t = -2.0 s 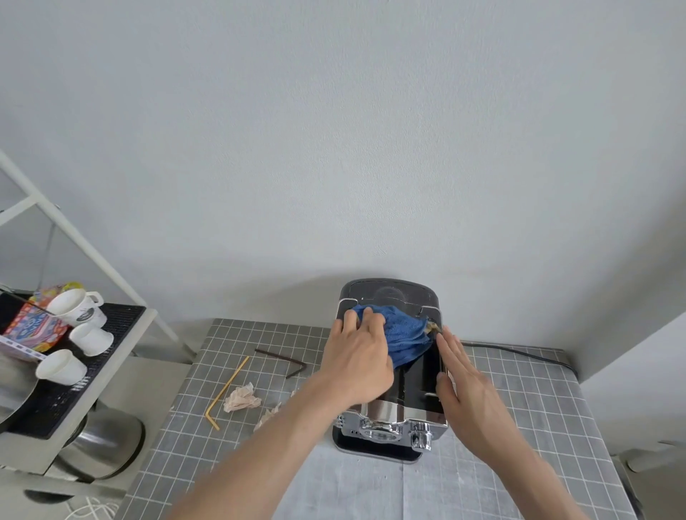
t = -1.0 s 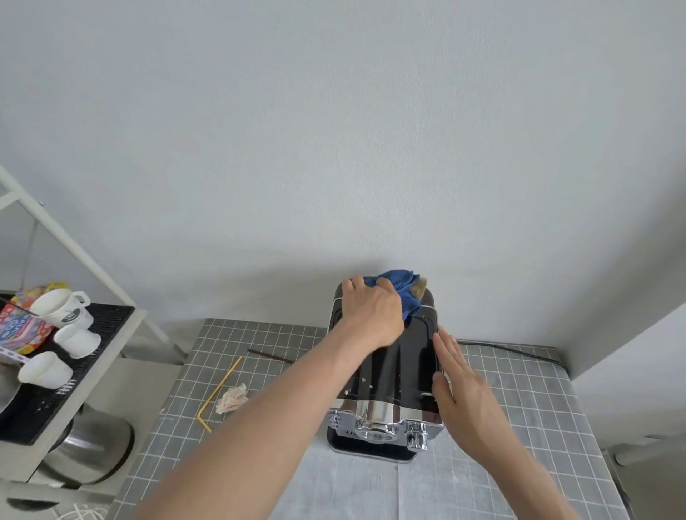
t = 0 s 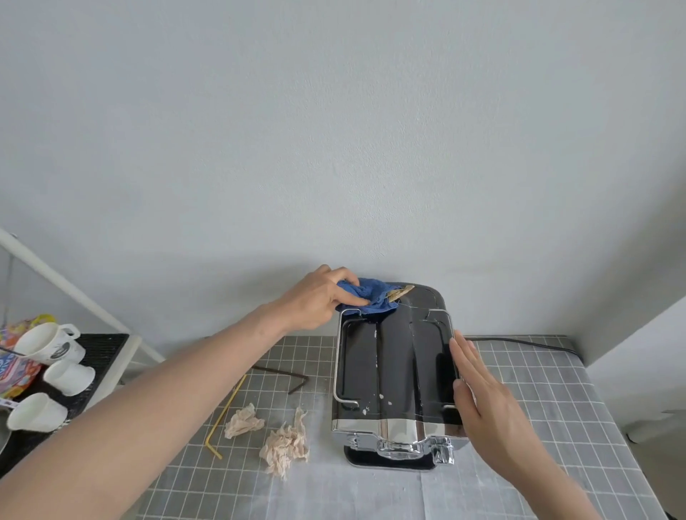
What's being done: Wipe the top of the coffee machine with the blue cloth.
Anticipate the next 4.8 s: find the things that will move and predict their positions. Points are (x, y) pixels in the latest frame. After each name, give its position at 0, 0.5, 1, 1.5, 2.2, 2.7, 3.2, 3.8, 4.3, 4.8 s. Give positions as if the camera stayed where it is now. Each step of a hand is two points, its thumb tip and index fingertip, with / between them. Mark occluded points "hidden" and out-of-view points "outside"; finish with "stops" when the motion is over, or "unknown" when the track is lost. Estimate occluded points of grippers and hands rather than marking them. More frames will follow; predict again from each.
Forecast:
blue cloth: (372, 295) (369, 286) (362, 293) (402, 302) (395, 353) (402, 340) (396, 324) (388, 423) (393, 391) (388, 343)
left hand: (331, 297)/(364, 302) (352, 286)/(367, 283) (350, 298)/(352, 297) (395, 308)/(384, 310) (405, 390)/(390, 373) (390, 357)/(381, 359) (379, 342)/(376, 326) (359, 447)/(369, 459) (405, 456)/(396, 401) (415, 397)/(423, 390)

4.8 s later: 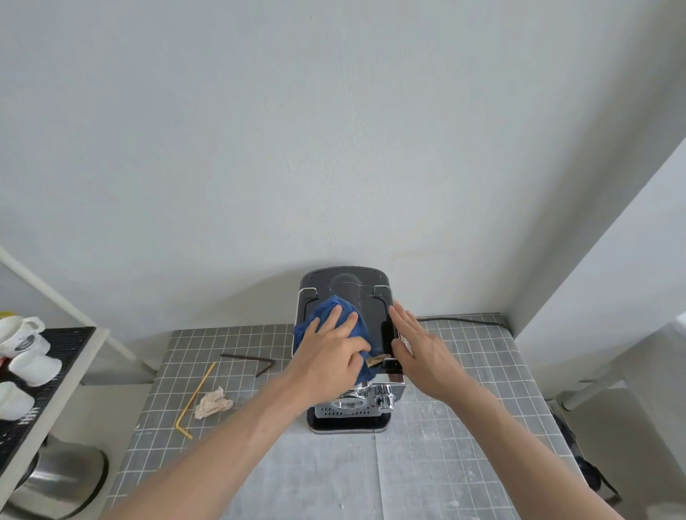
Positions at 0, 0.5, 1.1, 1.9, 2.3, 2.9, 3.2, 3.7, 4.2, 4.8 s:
blue cloth: (338, 313) (333, 340) (335, 309) (326, 275) (332, 325) (337, 262) (334, 305) (336, 264) (351, 286) (353, 286)
left hand: (359, 354)/(368, 351) (346, 296)/(348, 309) (363, 346)/(373, 338) (362, 292)/(360, 293) (372, 360)/(370, 361) (355, 281)/(354, 276) (365, 326)/(366, 311) (354, 280)/(350, 277) (352, 288)/(355, 273) (352, 285)/(358, 273)

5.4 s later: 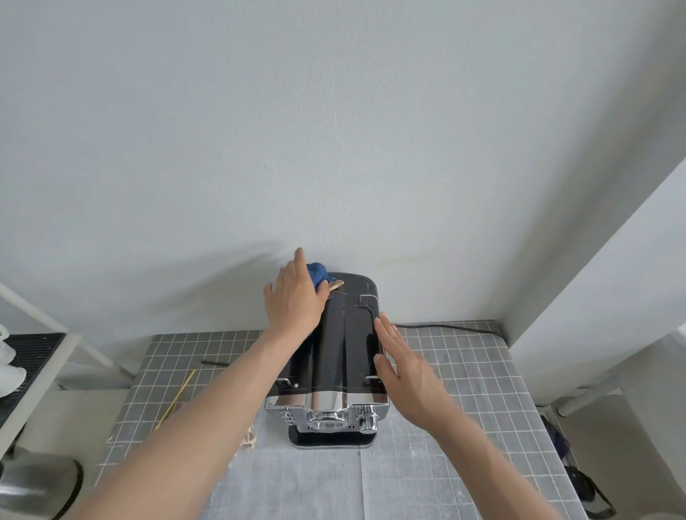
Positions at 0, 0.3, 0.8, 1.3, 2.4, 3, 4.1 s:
blue cloth: (318, 276) (344, 277) (325, 309) (307, 293) (331, 313) (322, 388) (318, 357)
left hand: (322, 281)/(303, 263) (341, 282)/(338, 281) (347, 282)/(362, 282) (315, 325)/(328, 299) (328, 341)/(341, 302) (309, 416)/(325, 391) (328, 404)/(320, 355)

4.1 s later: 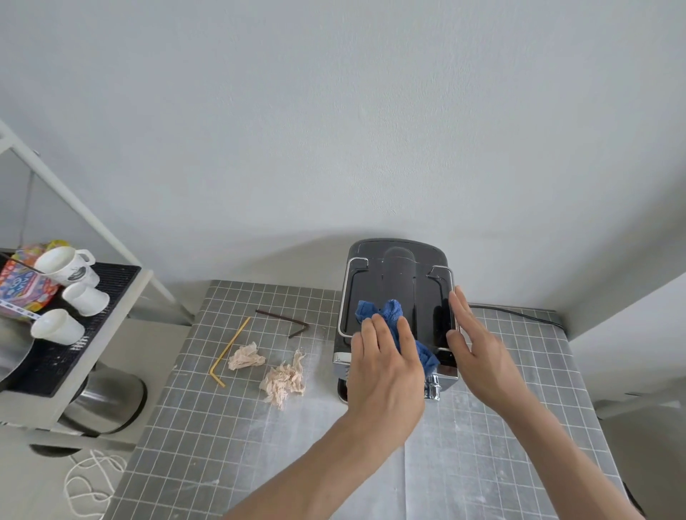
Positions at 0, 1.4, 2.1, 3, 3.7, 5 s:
blue cloth: (391, 322) (393, 340) (403, 285) (419, 296) (403, 293) (416, 258)
left hand: (399, 368)/(393, 319) (416, 407)/(395, 354) (399, 317)/(409, 282) (419, 323)/(426, 298) (396, 301)/(398, 275) (410, 265)/(404, 244)

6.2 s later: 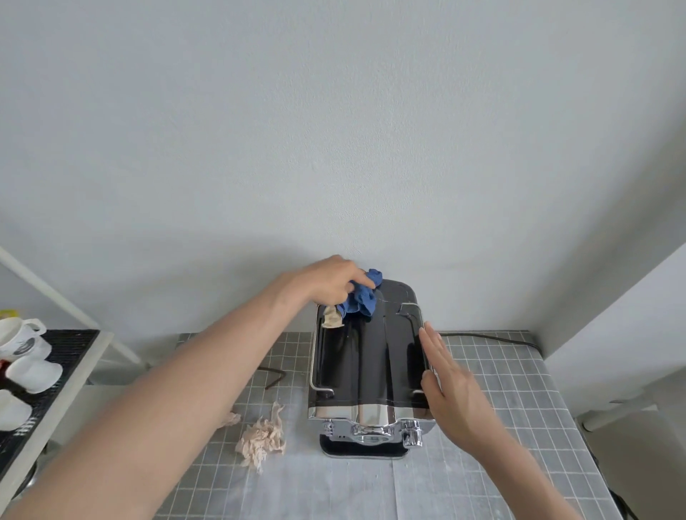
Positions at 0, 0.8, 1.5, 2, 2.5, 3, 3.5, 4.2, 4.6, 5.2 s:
blue cloth: (360, 298) (343, 285) (300, 326) (305, 328) (306, 341) (294, 363) (338, 311) (340, 322) (331, 362) (294, 427)
left hand: (343, 283)/(372, 286) (356, 290)/(351, 280) (304, 322)/(317, 310) (308, 322)/(321, 305) (302, 348)/(322, 334) (300, 354)/(316, 343) (337, 316)/(334, 315) (331, 320)/(326, 322) (342, 358)/(346, 348) (307, 402)/(311, 383)

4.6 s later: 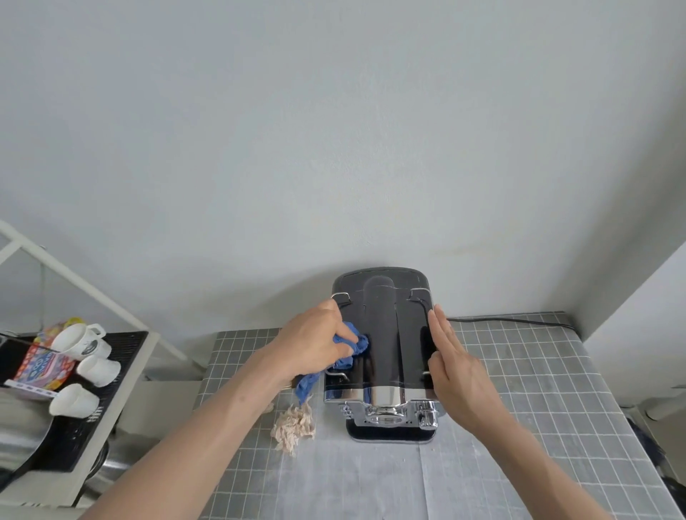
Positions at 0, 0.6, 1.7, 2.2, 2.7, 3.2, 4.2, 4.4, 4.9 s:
blue cloth: (343, 348) (310, 410) (298, 409) (339, 371) (324, 378) (314, 393) (330, 397) (332, 393) (354, 380)
left hand: (352, 344)/(357, 335) (321, 386)/(324, 369) (315, 382)/(321, 371) (335, 363)/(347, 373) (355, 360)/(363, 364) (321, 354)/(331, 356) (335, 398)/(335, 387) (348, 404)/(351, 392) (363, 393)/(367, 393)

